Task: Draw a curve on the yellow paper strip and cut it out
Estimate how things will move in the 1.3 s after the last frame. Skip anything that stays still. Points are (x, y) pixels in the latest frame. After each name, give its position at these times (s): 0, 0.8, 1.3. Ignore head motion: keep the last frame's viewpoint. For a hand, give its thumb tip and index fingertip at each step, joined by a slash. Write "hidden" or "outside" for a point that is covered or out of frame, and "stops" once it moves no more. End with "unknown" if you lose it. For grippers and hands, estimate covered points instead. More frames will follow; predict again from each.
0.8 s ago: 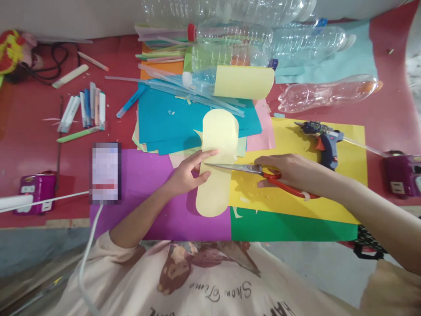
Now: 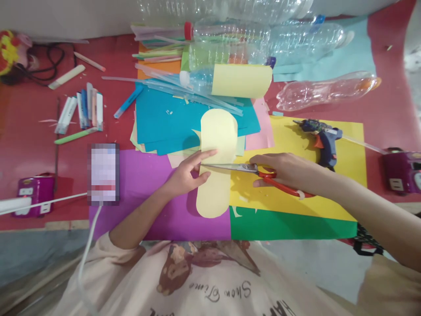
pale yellow rounded paper strip: (216, 162) (194, 141) (172, 135)
red-handled scissors: (257, 170) (271, 159) (290, 154)
left hand: (210, 172)/(218, 152) (191, 152)/(191, 134) (161, 137)/(161, 130)
right hand: (248, 181)/(250, 172) (273, 172)/(271, 159) (292, 168)/(297, 155)

